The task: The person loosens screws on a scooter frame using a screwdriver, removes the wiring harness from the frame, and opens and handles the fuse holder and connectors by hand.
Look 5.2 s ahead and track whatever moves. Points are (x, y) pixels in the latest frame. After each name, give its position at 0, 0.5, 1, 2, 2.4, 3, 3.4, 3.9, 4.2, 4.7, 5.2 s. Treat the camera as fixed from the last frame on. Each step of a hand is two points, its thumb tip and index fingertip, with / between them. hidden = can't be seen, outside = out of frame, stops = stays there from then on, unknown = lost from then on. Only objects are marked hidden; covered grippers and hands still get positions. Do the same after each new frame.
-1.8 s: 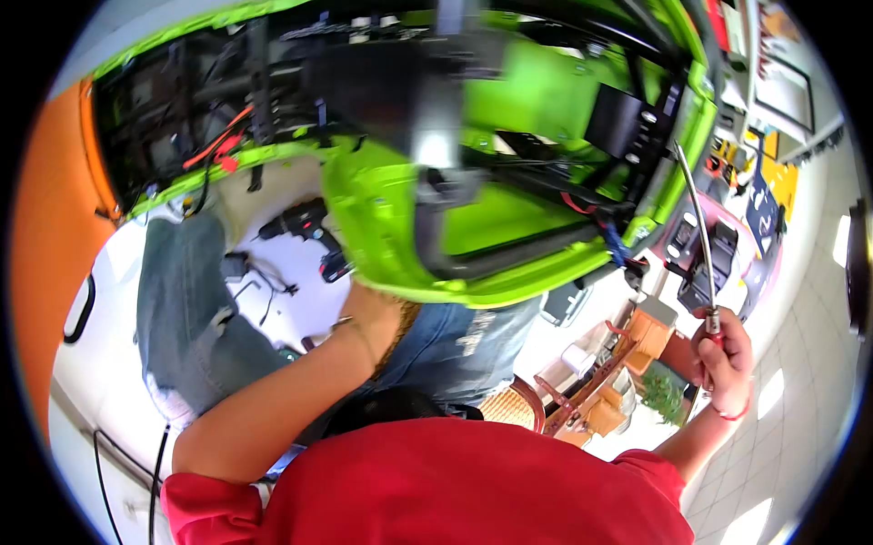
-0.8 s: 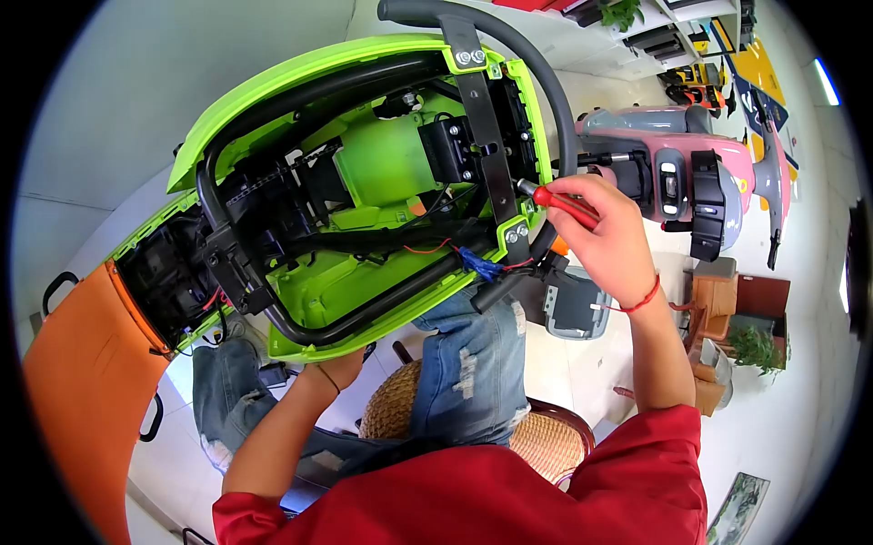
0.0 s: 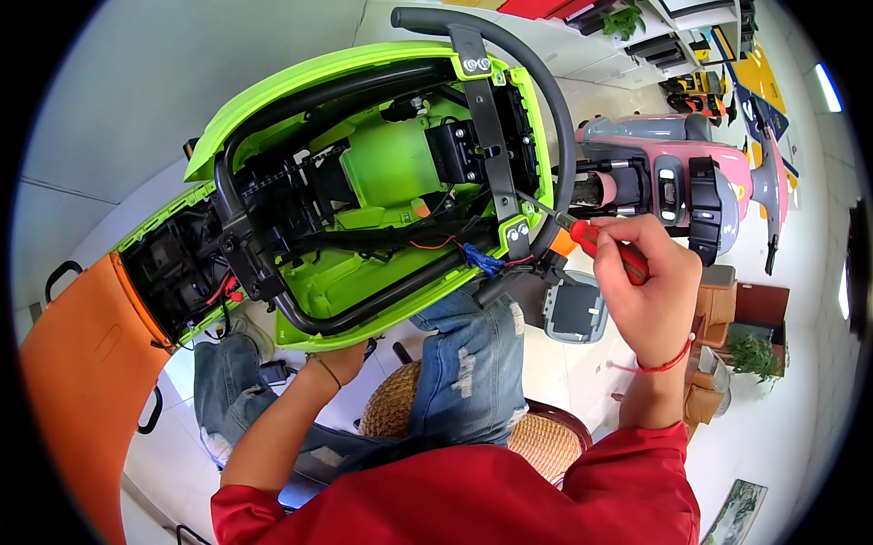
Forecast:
red-handled screwdriver: (584, 233) (642, 241) (553, 269) (535, 233) stops
black wiring harness with red fuse holder: (382, 238) (382, 238) (382, 238) (382, 238) (383, 244) (358, 268) (355, 264) (376, 240) (379, 241) (377, 244) (374, 248)
left hand: (363, 341)/(363, 332) (359, 340)/(371, 318) (365, 339)/(362, 331) (359, 322)/(365, 301) (359, 318)/(365, 298) (370, 326)/(370, 314) (257, 327)/(255, 327) (235, 287)/(221, 282) (235, 288)/(224, 285) (224, 280)/(228, 284) (221, 282)/(219, 285)
right hand: (611, 240)/(614, 237) (699, 248)/(697, 248) (572, 318)/(579, 306) (429, 269)/(416, 241) (428, 246)/(438, 231) (415, 274)/(422, 267) (397, 261)/(404, 260) (449, 295)/(440, 244) (494, 339)/(497, 282) (497, 319)/(499, 300) (400, 258)/(396, 239)

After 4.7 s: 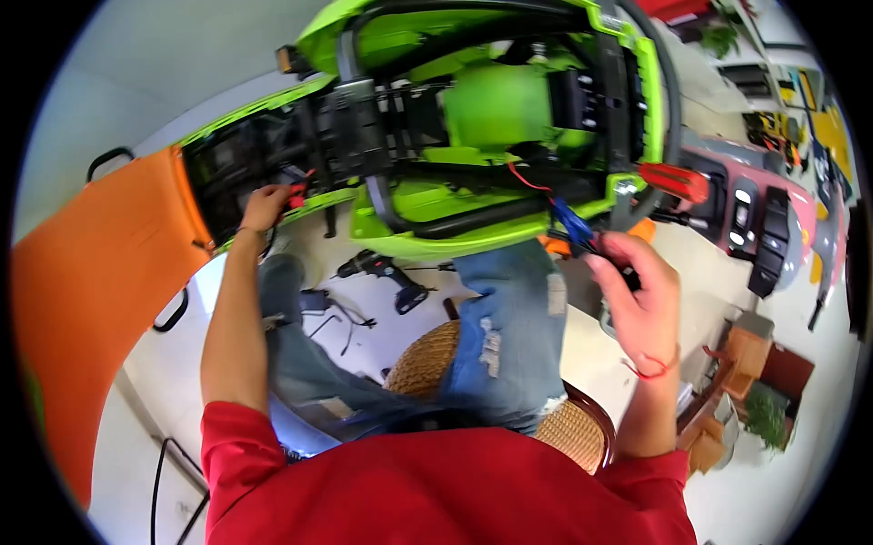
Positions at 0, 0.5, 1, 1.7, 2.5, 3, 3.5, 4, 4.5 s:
black wiring harness with red fuse holder: (471, 174) (492, 173) (510, 184) (510, 165) (514, 170) (507, 173) stops
left hand: (290, 187)/(293, 193) (287, 189)/(282, 193) (293, 193)/(292, 194) (304, 204)/(293, 186) (308, 204)/(306, 192) (301, 195)/(303, 177) (313, 199)/(306, 180) (309, 192)/(305, 174) (314, 198)/(308, 182)
right hand: (598, 264)/(604, 243) (518, 169)/(519, 149) (509, 164)/(516, 149) (606, 146)/(590, 125) (589, 150)/(575, 126) stops

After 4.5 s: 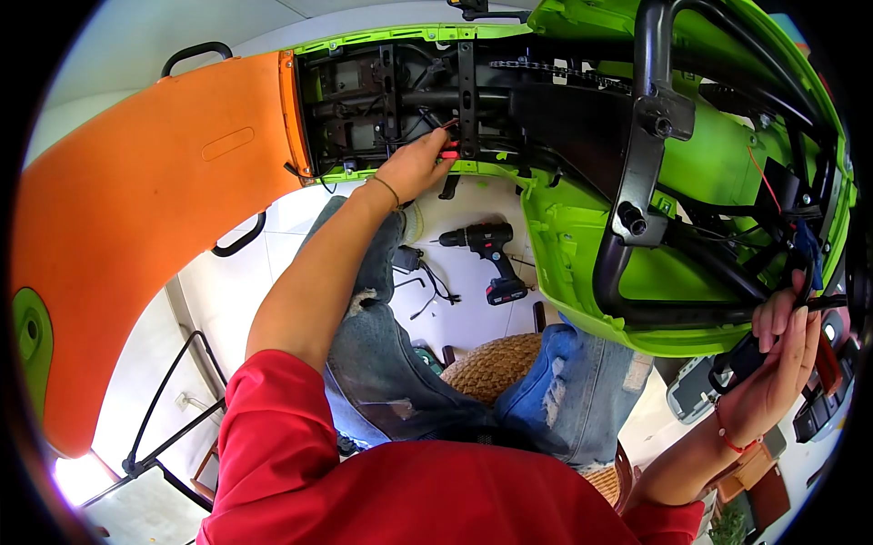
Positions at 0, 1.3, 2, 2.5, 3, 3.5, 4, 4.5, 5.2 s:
black wiring harness with red fuse holder: (679, 236) (676, 234) (675, 233) (679, 233) (696, 244) (706, 256) (712, 260) (711, 256) (718, 247)
left hand: (452, 163)/(449, 142) (452, 167)/(440, 152) (454, 156)/(447, 132) (450, 156)/(451, 137) (448, 141)/(454, 127) (454, 139)/(455, 124) (444, 152)/(437, 142) (452, 151)/(453, 142) (444, 149)/(447, 143)
right hand: (803, 312)/(796, 265) (802, 312)/(796, 264) (801, 312)/(797, 264) (820, 327)/(810, 285) (825, 414)/(825, 390) (805, 444)/(809, 413) (811, 448)/(813, 431) unknown

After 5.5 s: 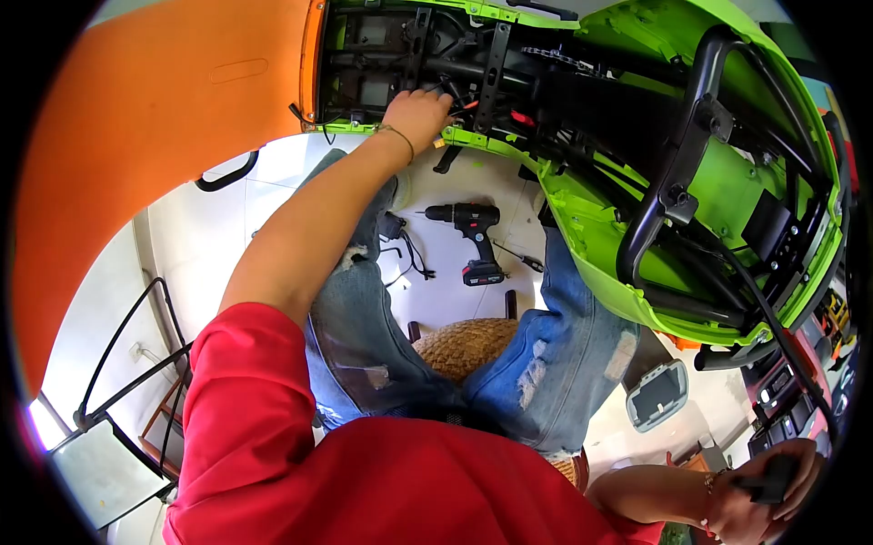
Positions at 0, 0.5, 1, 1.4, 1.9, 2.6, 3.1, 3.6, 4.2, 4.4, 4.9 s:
black wiring harness with red fuse holder: (720, 251) (721, 256) (726, 256) (722, 254) (724, 256) (740, 252) (763, 295) (771, 381) (837, 379) (828, 402) hidden
left hand: (444, 121)/(447, 111) (470, 114)/(466, 109) (459, 136)/(447, 119) (453, 122)/(458, 103) (467, 122)/(456, 112) (455, 120)/(468, 104) (470, 117)/(474, 103) (471, 118)/(472, 105) (740, 325)/(767, 291) (703, 311)/(709, 278) (801, 248)/(785, 228)

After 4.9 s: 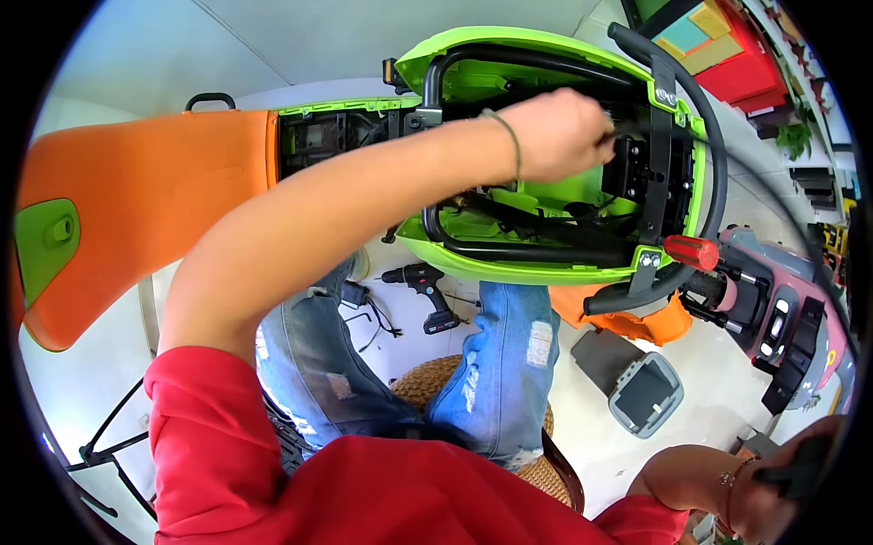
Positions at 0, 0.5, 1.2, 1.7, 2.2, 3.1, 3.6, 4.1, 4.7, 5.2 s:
black wiring harness with red fuse holder: (743, 161) hidden hidden outside (411, 500) (388, 387) (348, 417) (301, 430) (312, 428) (309, 441)
left hand: (608, 150)/(593, 148) (748, 77)/(697, 58) unknown

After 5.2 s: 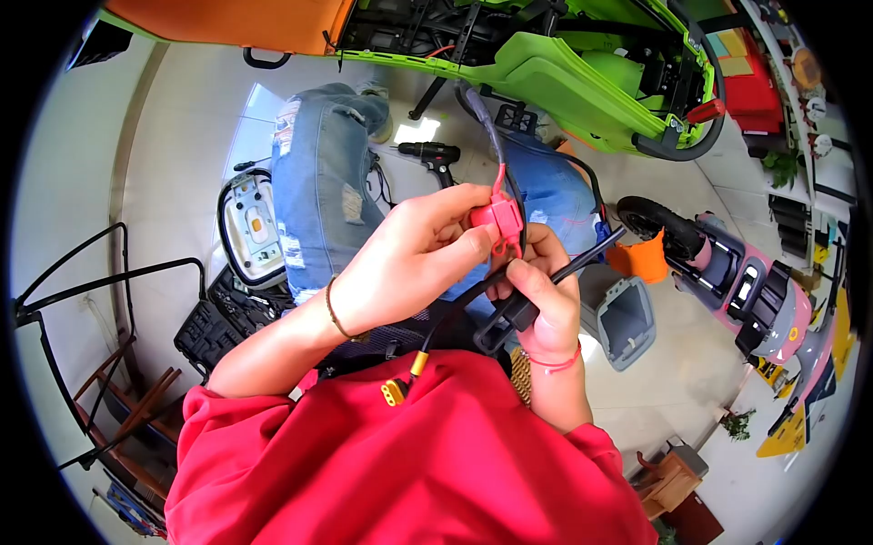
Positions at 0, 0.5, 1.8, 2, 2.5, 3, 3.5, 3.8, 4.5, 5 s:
black wiring harness with red fuse holder: (468, 93) (539, 89) (643, 97) (651, 92) (697, 100) (695, 122) (736, 165) (771, 188) (665, 176) (672, 145)
left hand: (493, 235)/(507, 213) (486, 289)/(502, 260) (510, 345)/(517, 304) (510, 349)/(513, 308) (493, 332)/(513, 316) (497, 354)/(511, 347) (489, 536)/(487, 532) outside (476, 375)/(485, 363) (480, 370)/(487, 343)
right hand: (519, 266)/(507, 232) (548, 249)/(538, 215) (642, 311)/(633, 281) (647, 320)/(642, 296) (641, 358)/(654, 327) (635, 373)/(655, 336) (659, 488)/(656, 500) (688, 497)/(669, 519) (599, 373)/(623, 333) (587, 357)/(617, 320)

